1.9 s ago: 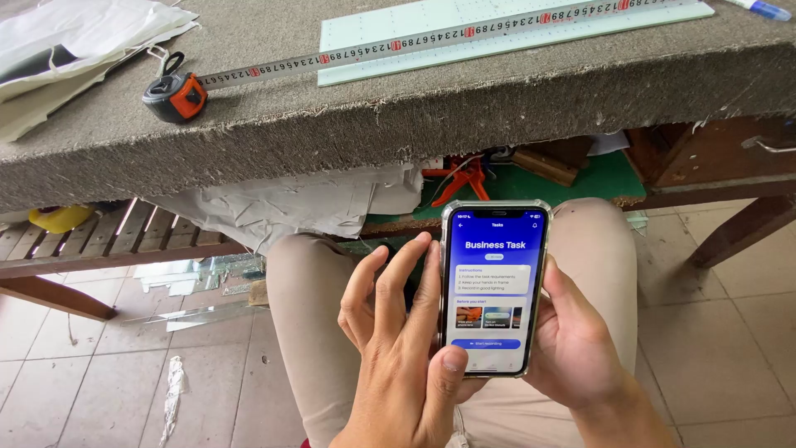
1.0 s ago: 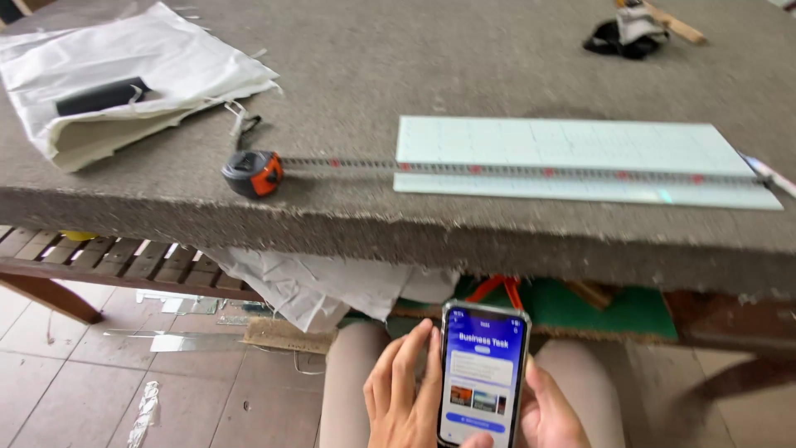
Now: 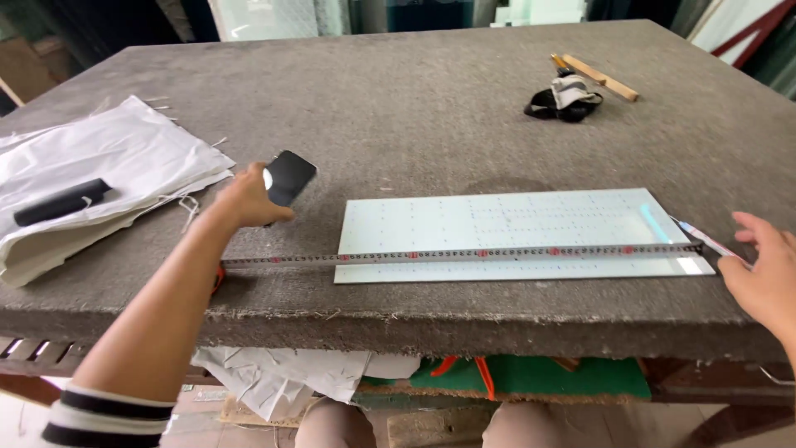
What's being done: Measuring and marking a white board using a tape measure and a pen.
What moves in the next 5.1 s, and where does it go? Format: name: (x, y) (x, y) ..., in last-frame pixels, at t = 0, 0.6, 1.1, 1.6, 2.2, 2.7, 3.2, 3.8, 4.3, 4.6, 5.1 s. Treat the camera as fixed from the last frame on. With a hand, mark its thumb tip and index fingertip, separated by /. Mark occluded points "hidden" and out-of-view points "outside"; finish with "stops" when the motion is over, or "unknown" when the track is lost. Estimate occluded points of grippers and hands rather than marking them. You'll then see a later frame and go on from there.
orange and black tape measure: (218, 276) (218, 276) (191, 271) stops
white and blue pen: (715, 245) (593, 246) (473, 246) (427, 249) (421, 243) stops
left hand: (294, 217)/(262, 168) (320, 253)/(311, 233) (308, 256)/(302, 252) (310, 253)/(309, 255) stops

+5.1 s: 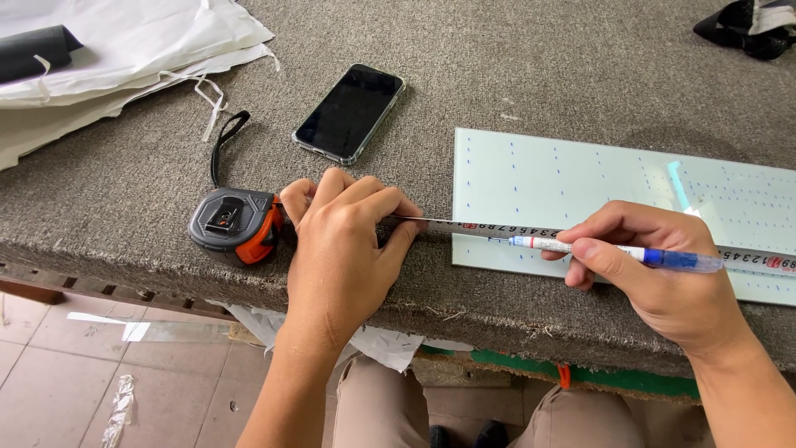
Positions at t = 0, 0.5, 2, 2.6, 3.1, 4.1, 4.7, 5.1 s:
orange and black tape measure: (235, 225) (235, 225) (235, 226) (234, 227) (234, 226) (244, 248) (287, 219) (269, 219)
white and blue pen: (613, 251) (607, 251) (599, 254) (589, 252) (588, 252) outside outside outside
left hand: (412, 221)/(413, 227) (413, 221)/(415, 227) (414, 221)/(413, 227) (416, 222)/(415, 226) (414, 222)/(414, 225) (298, 245)/(294, 216) (331, 216)/(336, 212) (308, 216)/(314, 214)
right hand: (576, 246)/(563, 249) (570, 252)/(558, 246) (564, 255)/(551, 245) (552, 256)/(540, 247) (555, 255)/(541, 247) outside outside outside

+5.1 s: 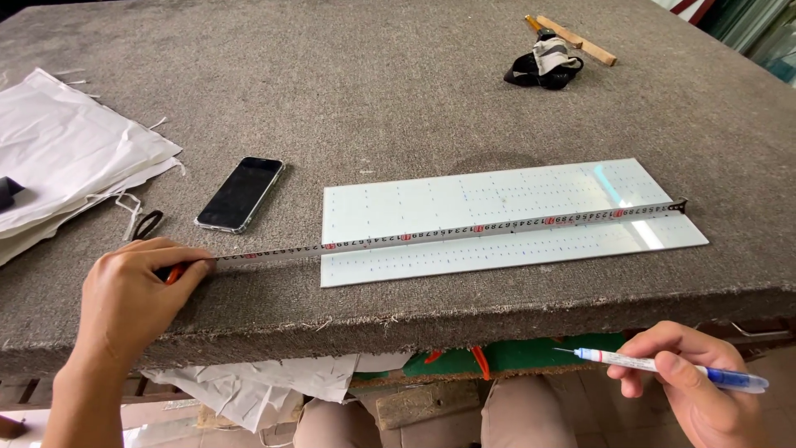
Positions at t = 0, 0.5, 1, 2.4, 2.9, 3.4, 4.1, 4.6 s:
orange and black tape measure: (173, 271) (173, 273) (180, 276) (151, 274) stops
white and blue pen: (668, 368) (658, 370) (638, 344) (410, 231) (411, 232) (412, 233) (419, 232) (420, 233)
left hand: (206, 263)/(212, 262) (207, 263)/(212, 264) (222, 268)/(214, 249) (300, 243)/(293, 252) stops
right hand: (663, 359)/(629, 356) (649, 359)/(616, 363) (627, 336)/(600, 339) (388, 233)/(388, 238) (390, 235)/(389, 239) (390, 236)/(389, 240) (397, 232)/(398, 240) (397, 234)/(398, 241)

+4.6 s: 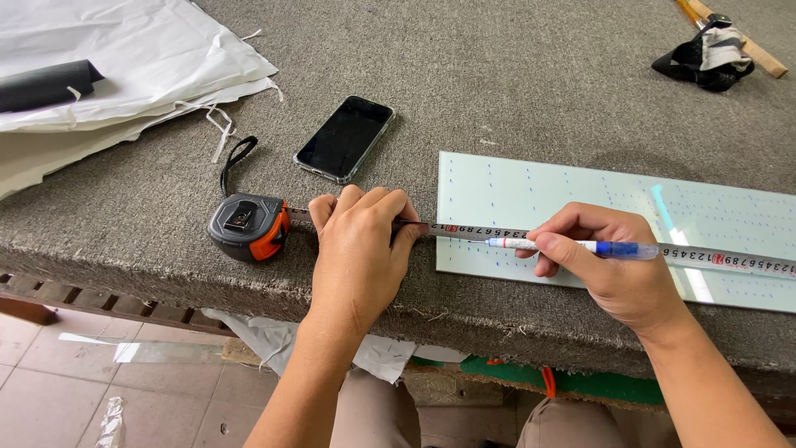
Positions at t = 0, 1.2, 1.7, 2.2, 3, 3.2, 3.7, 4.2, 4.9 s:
white and blue pen: (572, 246) (581, 248) (582, 248) (598, 248) (593, 250) (592, 249) (609, 248) (592, 252) (589, 253)
right hand: (540, 240)/(535, 248) (552, 240)/(546, 248) (551, 240)/(544, 248) (568, 238)/(563, 248) (559, 241)/(555, 249) (560, 241)/(554, 248) (578, 237)/(571, 247) (559, 251)/(552, 249) (556, 251)/(549, 250)

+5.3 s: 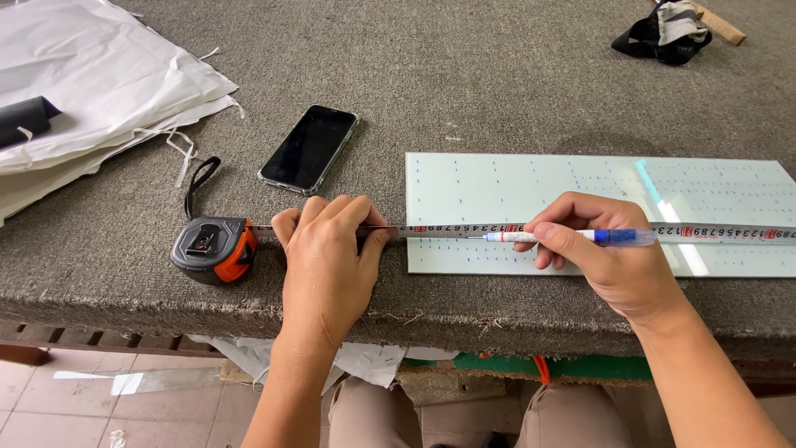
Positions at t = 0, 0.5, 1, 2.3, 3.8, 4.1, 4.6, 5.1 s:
white and blue pen: (568, 236) (568, 237) (567, 237) (577, 239) (588, 243) (589, 240) (584, 239) (599, 245)
right hand: (536, 229)/(534, 241) (534, 232)/(531, 241) (536, 230)/(533, 240) (545, 239)/(539, 237) (555, 244)/(548, 241) (556, 241)/(548, 238) (554, 240)/(546, 238) (565, 244)/(559, 242)

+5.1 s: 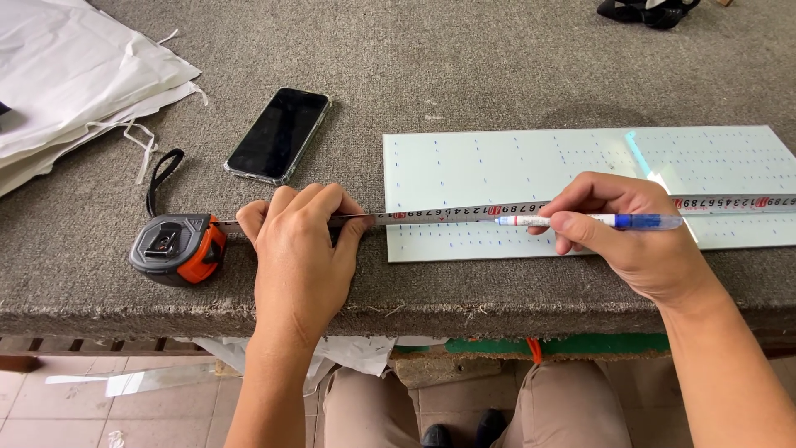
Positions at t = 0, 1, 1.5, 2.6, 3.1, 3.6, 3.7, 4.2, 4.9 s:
white and blue pen: (587, 221) (585, 221) (597, 219) (588, 221) (583, 221) (610, 212) (627, 208) (606, 220) (604, 222)
right hand: (552, 222)/(546, 220) (551, 221)/(546, 222) (560, 222)/(556, 221) (552, 226)/(546, 222) (550, 227)/(543, 223) (580, 209)/(571, 210) (592, 207)/(583, 207) (572, 227)/(565, 221) (570, 226)/(562, 222)

